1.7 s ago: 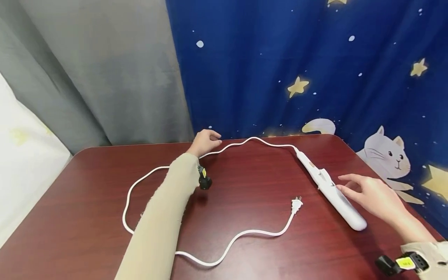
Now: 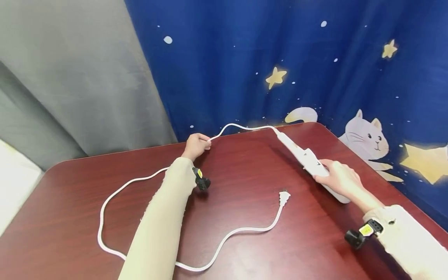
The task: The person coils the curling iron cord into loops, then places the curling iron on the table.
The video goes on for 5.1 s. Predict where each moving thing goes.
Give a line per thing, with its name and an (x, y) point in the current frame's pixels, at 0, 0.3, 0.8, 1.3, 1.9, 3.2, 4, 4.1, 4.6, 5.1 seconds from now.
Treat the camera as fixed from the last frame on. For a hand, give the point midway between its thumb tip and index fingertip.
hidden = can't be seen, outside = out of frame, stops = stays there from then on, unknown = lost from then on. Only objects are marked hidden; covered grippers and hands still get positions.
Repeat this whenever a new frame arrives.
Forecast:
white curling iron with cord: (311, 165) (305, 150) (292, 136) (278, 119) (251, 174) (251, 154) (241, 194) (240, 199) (239, 198) (240, 172)
left hand: (206, 142) (198, 138) (196, 136) (229, 161) (210, 172) (199, 178) (191, 176) (190, 175) (193, 168) (201, 188)
right hand: (313, 169) (309, 156) (298, 141) (282, 126) (262, 173) (263, 157) (256, 192) (256, 195) (256, 194) (255, 173)

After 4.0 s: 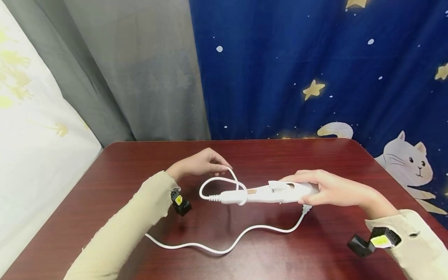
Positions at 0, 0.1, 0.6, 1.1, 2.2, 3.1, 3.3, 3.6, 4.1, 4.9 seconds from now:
white curling iron with cord: (272, 194) (270, 198) (269, 196) (273, 173) (269, 181) (260, 203) (259, 203) (260, 188) (270, 160) (265, 172)
left hand: (224, 172) (224, 170) (229, 164) (237, 181) (231, 183) (232, 174) (236, 179) (238, 180) (230, 179) (231, 182)
right hand: (286, 193) (286, 197) (284, 197) (285, 177) (285, 184) (275, 202) (274, 203) (275, 190) (283, 166) (281, 178)

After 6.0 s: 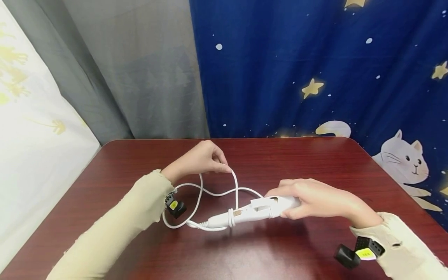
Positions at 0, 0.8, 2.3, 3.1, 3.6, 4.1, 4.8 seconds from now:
white curling iron with cord: (256, 211) (261, 182) (269, 153) (259, 205) (257, 211) (259, 190) (259, 167)
left hand: (224, 171) (220, 176) (235, 183) (225, 174) (222, 165) (220, 184) (232, 181)
right hand: (271, 208) (277, 184) (284, 160) (277, 204) (274, 209) (275, 193) (272, 172)

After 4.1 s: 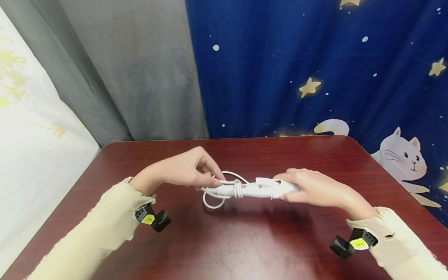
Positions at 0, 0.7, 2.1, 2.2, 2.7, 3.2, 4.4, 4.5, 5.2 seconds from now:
white curling iron with cord: (257, 189) (257, 166) (257, 191) (257, 199) (253, 216) (251, 206) (251, 170) (251, 172) (243, 163)
left hand: (218, 184) (230, 180) (223, 179) (223, 177) (218, 167) (222, 171) (196, 195) (189, 191) (214, 200)
right hand: (274, 192) (270, 171) (274, 192) (274, 197) (269, 211) (267, 204) (264, 174) (264, 175) (256, 167)

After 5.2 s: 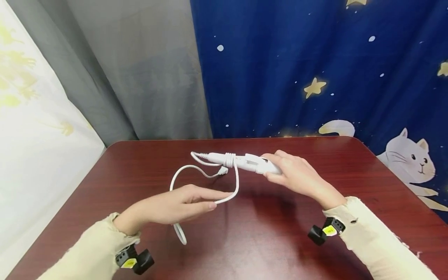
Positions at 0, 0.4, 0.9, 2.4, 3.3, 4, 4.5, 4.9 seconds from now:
white curling iron with cord: (247, 163) (263, 149) (261, 164) (254, 207) (259, 164) (252, 163) (263, 149) (262, 166)
left hand: (218, 199) (216, 196) (213, 186) (221, 155) (204, 178) (228, 191) (225, 197) (227, 189)
right hand: (260, 167) (277, 155) (279, 168) (269, 204) (271, 168) (264, 166) (278, 155) (280, 170)

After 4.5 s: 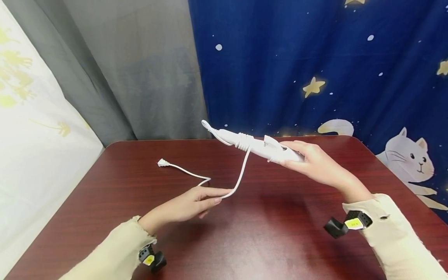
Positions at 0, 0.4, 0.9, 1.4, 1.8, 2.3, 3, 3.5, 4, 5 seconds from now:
white curling iron with cord: (262, 149) (261, 166) (255, 196) (252, 202) (259, 205) (250, 209) (245, 176) (245, 162) (254, 150) (253, 178)
left hand: (224, 197) (225, 189) (221, 175) (225, 172) (207, 161) (209, 145) (219, 169) (230, 191) (231, 201) (221, 183)
right hand: (277, 154) (278, 169) (276, 195) (272, 200) (277, 202) (266, 204) (259, 178) (258, 164) (267, 155) (271, 179)

